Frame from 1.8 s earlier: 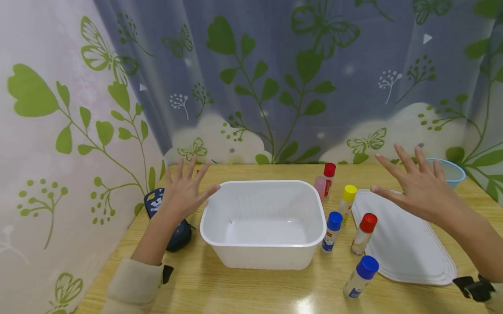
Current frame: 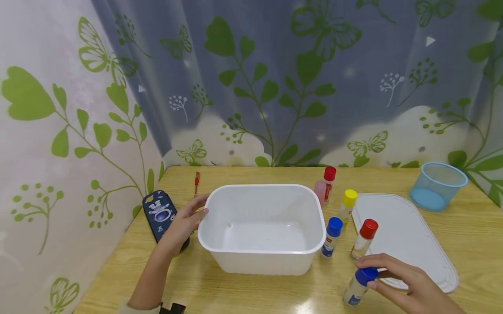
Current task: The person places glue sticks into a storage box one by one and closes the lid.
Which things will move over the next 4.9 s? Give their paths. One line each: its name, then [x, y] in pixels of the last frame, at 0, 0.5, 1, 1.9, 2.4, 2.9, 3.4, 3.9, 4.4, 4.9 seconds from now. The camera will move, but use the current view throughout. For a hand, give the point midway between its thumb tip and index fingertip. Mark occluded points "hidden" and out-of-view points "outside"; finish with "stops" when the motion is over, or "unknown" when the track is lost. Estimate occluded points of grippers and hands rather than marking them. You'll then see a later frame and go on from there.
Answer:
large blue-capped white glue stick: [360, 286] [361, 277] [357, 252] [330, 206] [294, 199] [262, 203] [245, 211] [237, 219] [234, 234] [232, 241]
right hand: [356, 266] [358, 256] [355, 229] [326, 185] [288, 176] [255, 183] [237, 193] [231, 202] [228, 220] [228, 230]

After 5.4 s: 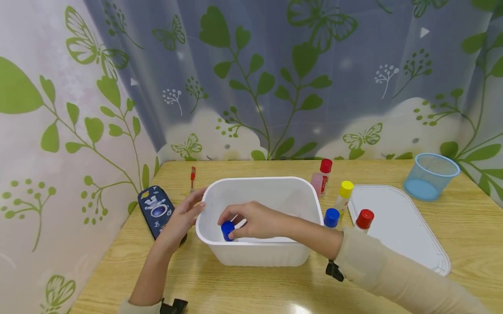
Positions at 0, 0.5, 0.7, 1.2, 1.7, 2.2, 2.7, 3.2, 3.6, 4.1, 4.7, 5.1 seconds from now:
blue-capped glue stick with blue label: [330, 222] [330, 222] [330, 222] [330, 222] [330, 222] [329, 228] [330, 227] [338, 211] [329, 188] [290, 191] [264, 214] [262, 224]
right hand: [226, 227] [230, 224] [241, 216] [307, 197] [329, 209] [325, 214] [326, 213] [338, 193] [330, 169] [290, 168] [261, 194] [257, 206]

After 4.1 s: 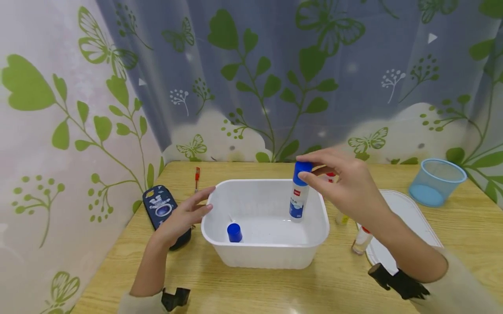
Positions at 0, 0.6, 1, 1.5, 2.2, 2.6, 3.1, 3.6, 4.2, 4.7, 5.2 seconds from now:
blue-capped glue stick with blue label: [299, 192] [272, 214] [268, 225] [266, 233] stops
red-capped clear glue stick: [363, 238] [363, 238] [363, 238] [363, 238] [363, 238] [363, 238] [363, 238] [363, 238] [367, 231] [367, 230] [373, 211]
right hand: [298, 169] [268, 195] [264, 207] [262, 218] [262, 225] [263, 224] [308, 204] [361, 202] [363, 217] [363, 212] [372, 193]

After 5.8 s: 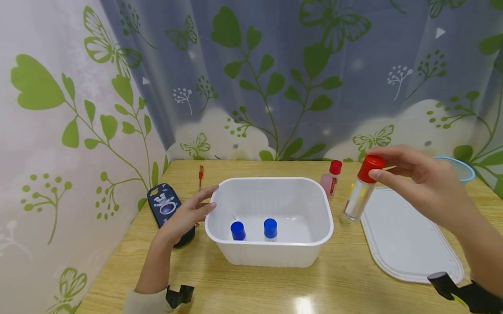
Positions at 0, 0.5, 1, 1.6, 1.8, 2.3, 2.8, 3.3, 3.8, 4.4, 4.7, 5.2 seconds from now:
red-capped clear glue stick: [363, 188] [326, 189] [306, 208] [300, 225] [300, 227] [300, 230] stops
right hand: [365, 168] [326, 169] [303, 188] [296, 211] [296, 215] [295, 219] [294, 223] [295, 225] [317, 201] [350, 183] [347, 186] [351, 179]

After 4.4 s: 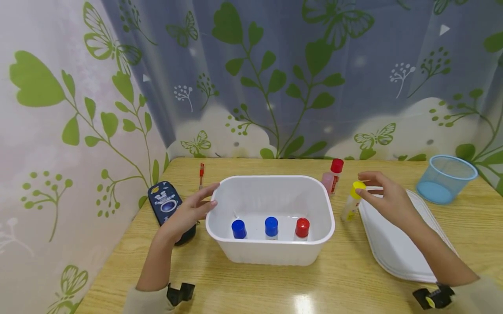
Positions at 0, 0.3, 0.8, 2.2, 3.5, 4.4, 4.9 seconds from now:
yellow-capped glue stick: [353, 201] [353, 201] [356, 196] [303, 172] [240, 194] [239, 214] [238, 215]
right hand: [352, 182] [349, 184] [353, 178] [303, 148] [235, 175] [234, 200] [234, 205]

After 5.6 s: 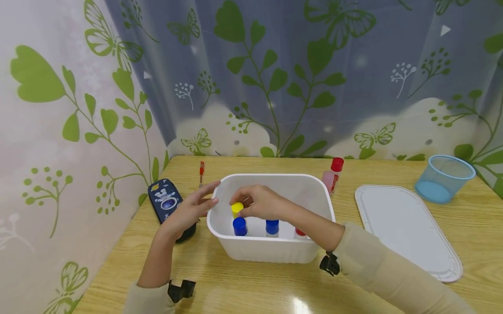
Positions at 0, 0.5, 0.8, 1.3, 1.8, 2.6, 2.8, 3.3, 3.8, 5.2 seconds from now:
pink glue stick: [327, 181] [327, 181] [327, 181] [327, 181] [327, 181] [327, 181] [327, 181] [329, 181] [334, 177] [291, 164]
right hand: [235, 207] [236, 203] [237, 201] [238, 199] [245, 189] [324, 165] [324, 171] [323, 175] [333, 161] [289, 143]

